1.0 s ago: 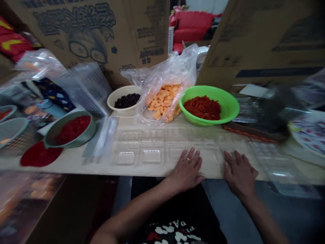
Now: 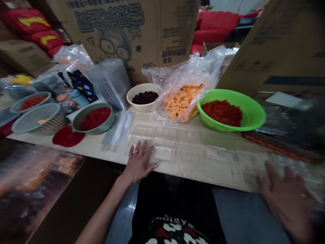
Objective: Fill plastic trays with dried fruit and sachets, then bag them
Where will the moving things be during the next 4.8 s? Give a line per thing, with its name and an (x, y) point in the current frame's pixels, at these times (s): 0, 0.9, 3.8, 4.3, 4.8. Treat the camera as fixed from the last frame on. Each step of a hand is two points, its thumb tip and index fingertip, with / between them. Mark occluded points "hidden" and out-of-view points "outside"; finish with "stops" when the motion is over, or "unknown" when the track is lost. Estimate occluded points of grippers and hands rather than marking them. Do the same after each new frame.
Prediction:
handful of dark dried fruit: hidden hidden (142, 95) (154, 102) (147, 119)
left hand: (156, 164)/(154, 147) (192, 187)/(192, 167) (145, 87)/(147, 89) (159, 95)/(161, 96) (151, 116)/(152, 114)

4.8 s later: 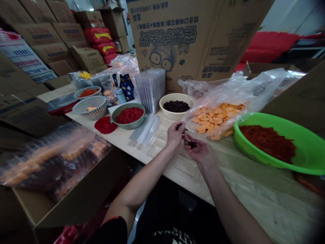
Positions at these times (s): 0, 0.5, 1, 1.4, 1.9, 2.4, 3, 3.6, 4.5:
handful of dark dried fruit: (179, 127) (165, 133) (167, 141) (165, 135) (163, 136) (166, 136) (163, 140) (192, 141) (187, 146)
small portion of dark dried fruit: (192, 144) (180, 139) (175, 141) (174, 144) (181, 139) (188, 143) (198, 149) (223, 157) (221, 160)
left hand: (183, 125)/(184, 124) (172, 137)/(171, 135) (167, 141)/(172, 141) (169, 137)/(170, 138) (170, 138)/(167, 139) (169, 139)/(169, 139) (164, 142)/(166, 142) (194, 143)/(194, 143) (191, 147)/(190, 149)
right hand: (192, 139)/(187, 137) (178, 140)/(174, 140) (178, 140)/(175, 139) (175, 144)/(175, 139) (181, 139)/(179, 141) unknown

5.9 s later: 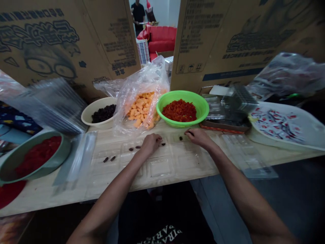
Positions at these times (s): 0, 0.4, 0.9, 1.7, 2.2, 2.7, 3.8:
handful of dark dried fruit: (158, 140) (178, 137) (178, 137) (157, 141) (143, 148) (186, 151) (198, 137)
small portion of dark dried fruit: (189, 134) (194, 135) (190, 139) (182, 145) (179, 149) (229, 142) (211, 133)
left hand: (161, 140)/(162, 141) (179, 137)/(180, 138) (179, 139)/(182, 139) (160, 142)/(161, 142) (146, 144)/(148, 139) (191, 145)/(192, 141) (199, 138)/(199, 139)
right hand: (187, 133)/(185, 135) (194, 137)/(191, 133) (191, 143)/(185, 135) (183, 149)/(177, 144) (177, 155)/(170, 147) (231, 145)/(222, 140) (215, 136)/(212, 133)

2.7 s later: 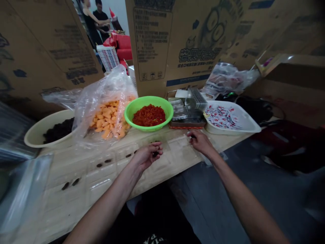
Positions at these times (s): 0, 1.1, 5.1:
handful of dark dried fruit: (155, 154) (168, 138) hidden
small portion of dark dried fruit: (191, 138) (179, 132) hidden
left hand: (159, 148)/(160, 143) (169, 139)/(170, 140) (62, 193)/(72, 184)
right hand: (193, 140)/(186, 137) (182, 134)/(180, 132) (128, 118)/(123, 121)

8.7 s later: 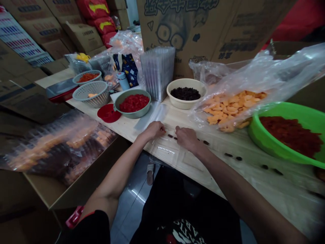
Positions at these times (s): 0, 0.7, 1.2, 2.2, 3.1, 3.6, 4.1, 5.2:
handful of orange-red dried fruit: (179, 134) (191, 133) (197, 134) (211, 133) (218, 138) (207, 149) (216, 136) (213, 140)
left hand: (163, 133)/(165, 133) (161, 126)/(165, 127) (166, 131)/(168, 131) (179, 138)/(177, 139) (187, 130)/(189, 131) (190, 134)/(193, 135) (192, 138)/(193, 139) (200, 136)/(202, 137)
right hand: (179, 137)/(177, 132) (186, 132)/(182, 129) (191, 129)/(191, 131) (207, 133)/(204, 130) (216, 138)/(208, 137) (212, 154)/(206, 146) (211, 132)/(211, 134) (215, 140)/(208, 134)

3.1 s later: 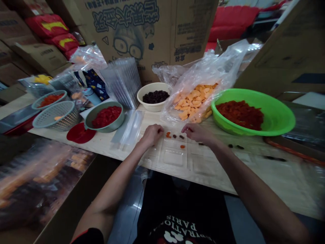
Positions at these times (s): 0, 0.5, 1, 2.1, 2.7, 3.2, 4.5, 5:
handful of orange-red dried fruit: (188, 131) (182, 145) (186, 130) (186, 135) (185, 136) (184, 138) (210, 136) (202, 136)
left hand: (161, 131)/(163, 132) (165, 134)/(168, 134) (168, 138)/(169, 139) (174, 134)/(177, 134) (171, 136)/(174, 137) (174, 133)/(174, 132) (168, 137)/(169, 137) (174, 134)/(178, 133)
right hand: (186, 132)/(180, 133) (186, 147)/(181, 142) (181, 128)/(181, 130) (187, 134)/(181, 131) (190, 139)/(182, 134) (189, 143)/(180, 140) (203, 132)/(201, 131) (201, 134)/(195, 133)

